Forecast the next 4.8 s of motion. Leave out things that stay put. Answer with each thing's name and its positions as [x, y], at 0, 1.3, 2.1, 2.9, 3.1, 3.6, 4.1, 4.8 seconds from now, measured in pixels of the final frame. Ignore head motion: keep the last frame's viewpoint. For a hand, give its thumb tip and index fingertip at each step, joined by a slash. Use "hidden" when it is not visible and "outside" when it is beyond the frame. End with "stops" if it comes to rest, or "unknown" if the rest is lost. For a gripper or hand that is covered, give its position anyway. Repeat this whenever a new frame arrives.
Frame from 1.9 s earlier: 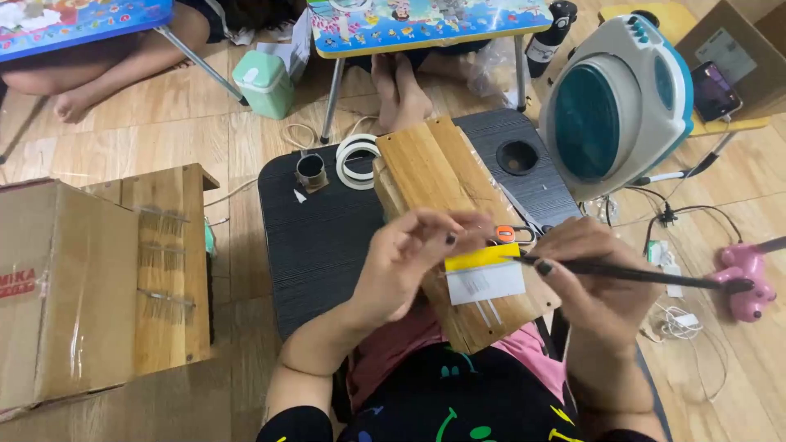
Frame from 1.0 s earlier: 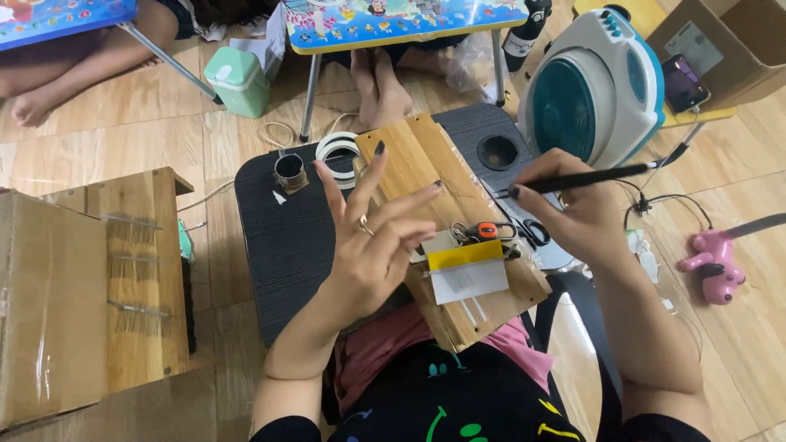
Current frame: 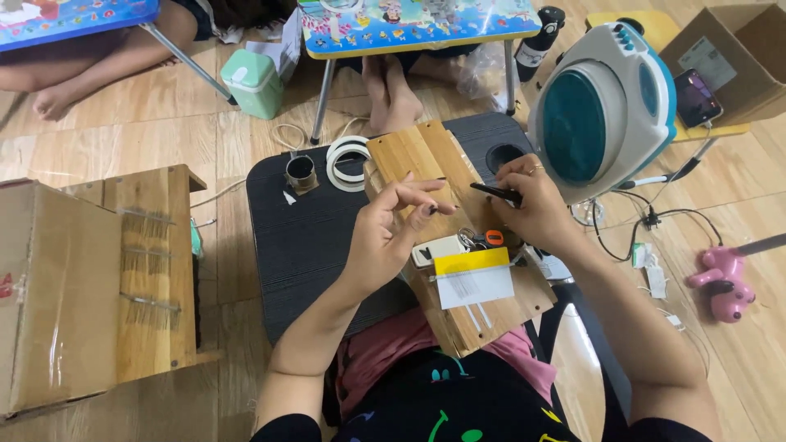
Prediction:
long black tweezers: [497, 193] [534, 283] [549, 298] [568, 311] [548, 300] [545, 295] [536, 297] [504, 322]
left hand: [435, 209]/[438, 212] [465, 255]/[471, 228] [452, 243]/[456, 236] [450, 240]/[455, 231] [468, 263]/[473, 253] [473, 267]/[475, 255] [476, 258]/[479, 247] [467, 252]/[475, 244]
right hand: [493, 202]/[494, 195] [480, 256]/[478, 257] [493, 255]/[491, 251] [510, 268]/[515, 265] [487, 271]/[492, 271] [482, 277]/[485, 276] [482, 268]/[482, 268] [476, 260]/[487, 253]

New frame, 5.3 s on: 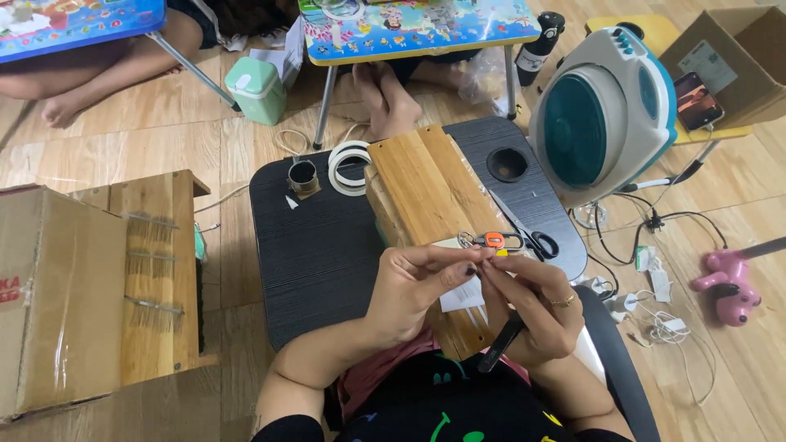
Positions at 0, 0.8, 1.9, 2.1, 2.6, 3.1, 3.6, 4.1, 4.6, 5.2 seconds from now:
long black tweezers: [508, 331] [514, 337] [521, 338] [522, 338] [515, 338] [546, 335] [605, 335] [584, 334] [588, 331] [588, 321]
left hand: [471, 269]/[479, 255] [471, 278]/[476, 265] [429, 242]/[429, 234] [448, 255]/[455, 249] [472, 272]/[477, 261] [465, 260]/[469, 253] [465, 259]/[470, 252] [468, 271]/[476, 270] [474, 284]/[481, 280] [473, 283]/[478, 280]
right hand: [485, 269]/[489, 265] [485, 275]/[490, 272] [495, 280]/[494, 278] [492, 279]/[493, 279] [483, 284]/[481, 281] [502, 274]/[508, 276] [612, 340]/[536, 306] [521, 347]/[537, 298] [527, 316]/[554, 293] [540, 311]/[547, 287]

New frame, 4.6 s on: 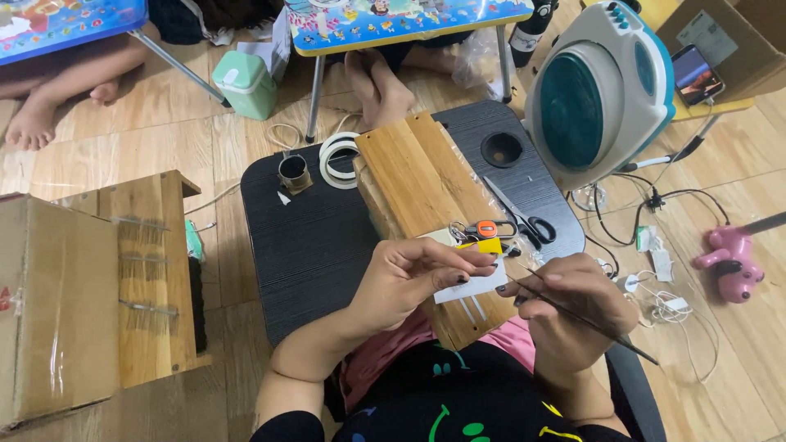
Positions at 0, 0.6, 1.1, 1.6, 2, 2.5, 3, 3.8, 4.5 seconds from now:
long black tweezers: [582, 319] [581, 310] [575, 309] [582, 308] [581, 306] [582, 310] [580, 313] [567, 309] [574, 306]
right hand: [519, 306]/[547, 282] [531, 302]/[539, 276] [523, 301]/[530, 277] [533, 296]/[542, 276] [532, 296]/[537, 279] [535, 293]/[541, 276] [531, 291]/[535, 277] [510, 288]/[516, 280] [517, 283]/[518, 280]

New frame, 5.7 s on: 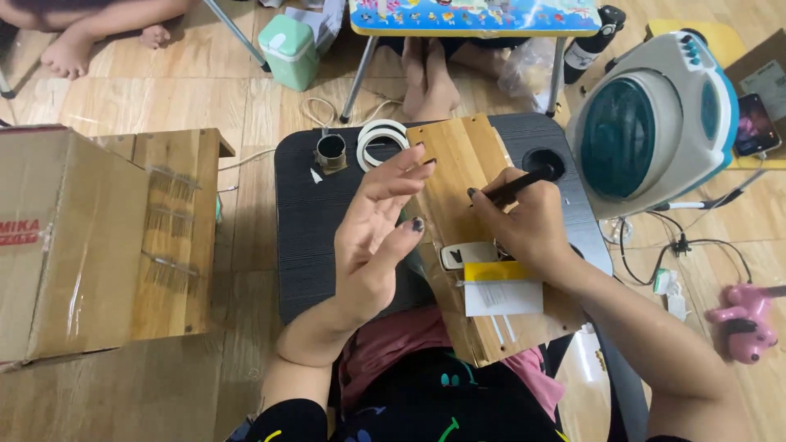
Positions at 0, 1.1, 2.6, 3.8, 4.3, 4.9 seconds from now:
long black tweezers: [513, 187] [624, 348] [614, 375] [588, 333] stops
left hand: [418, 226]/[420, 187] [488, 275]/[496, 237] [506, 300]/[523, 288] [470, 301]/[494, 279] [480, 299]/[499, 277] [481, 300]/[505, 273]
right hand: [473, 195]/[483, 197] [563, 301]/[544, 296] [554, 324]/[563, 316] [542, 294]/[547, 307] stops

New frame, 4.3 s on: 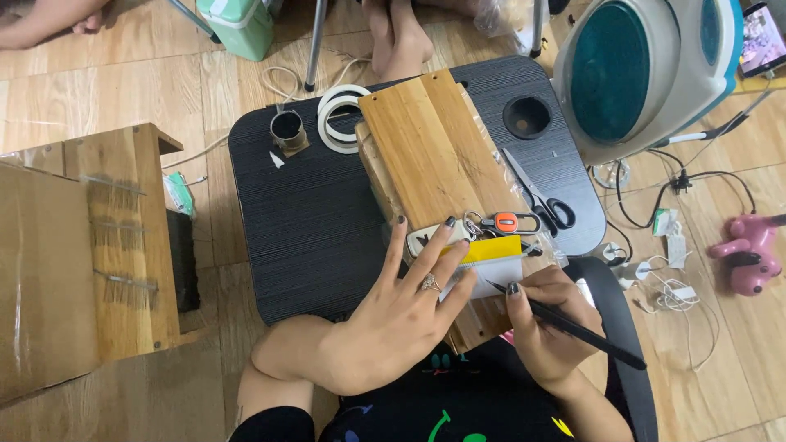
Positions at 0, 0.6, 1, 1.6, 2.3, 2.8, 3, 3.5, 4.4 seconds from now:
long black tweezers: [566, 324] [563, 324] [564, 323] [562, 322] [562, 321] [562, 323] [561, 323] [571, 325] [564, 289]
left hand: [448, 299]/[468, 272] [449, 299]/[473, 268] [445, 298]/[474, 266] [453, 298]/[475, 266] [449, 299]/[474, 267] [456, 295]/[474, 266] [455, 294]/[473, 266] [453, 297]/[480, 268] [437, 328]/[470, 241]
right hand: [516, 286]/[523, 295] [513, 287]/[518, 294] [513, 282]/[519, 292] [513, 285]/[519, 297] [513, 284]/[519, 295] [513, 285]/[520, 296] [511, 286]/[519, 295] [518, 292]/[525, 299] [497, 309]/[528, 273]

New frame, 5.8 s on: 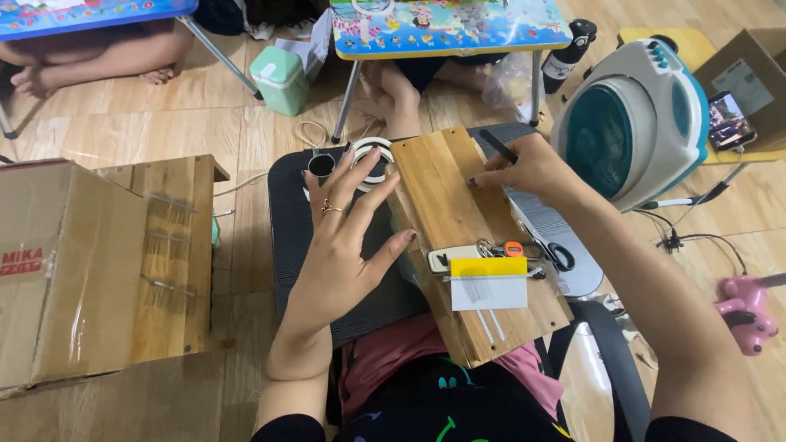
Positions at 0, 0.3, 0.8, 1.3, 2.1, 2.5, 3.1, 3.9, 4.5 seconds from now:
long black tweezers: [501, 149] [502, 143] [507, 146] [509, 161] [497, 249] [486, 327] [475, 334] [586, 369] [628, 333]
left hand: [407, 231]/[398, 179] [415, 232]/[400, 180] [426, 239]/[415, 185] [426, 239]/[416, 184] [436, 234]/[433, 201] [453, 279]/[469, 265] [459, 288]/[465, 285] [432, 275]/[438, 269] [372, 246]/[380, 243]
right hand: [477, 179]/[484, 177] [482, 169]/[489, 171] [491, 162]/[497, 174] [495, 188]/[498, 182] [526, 183]/[509, 183] [483, 278]/[477, 281] [468, 293]/[467, 288] [550, 352]/[555, 315] [671, 337]/[616, 283]

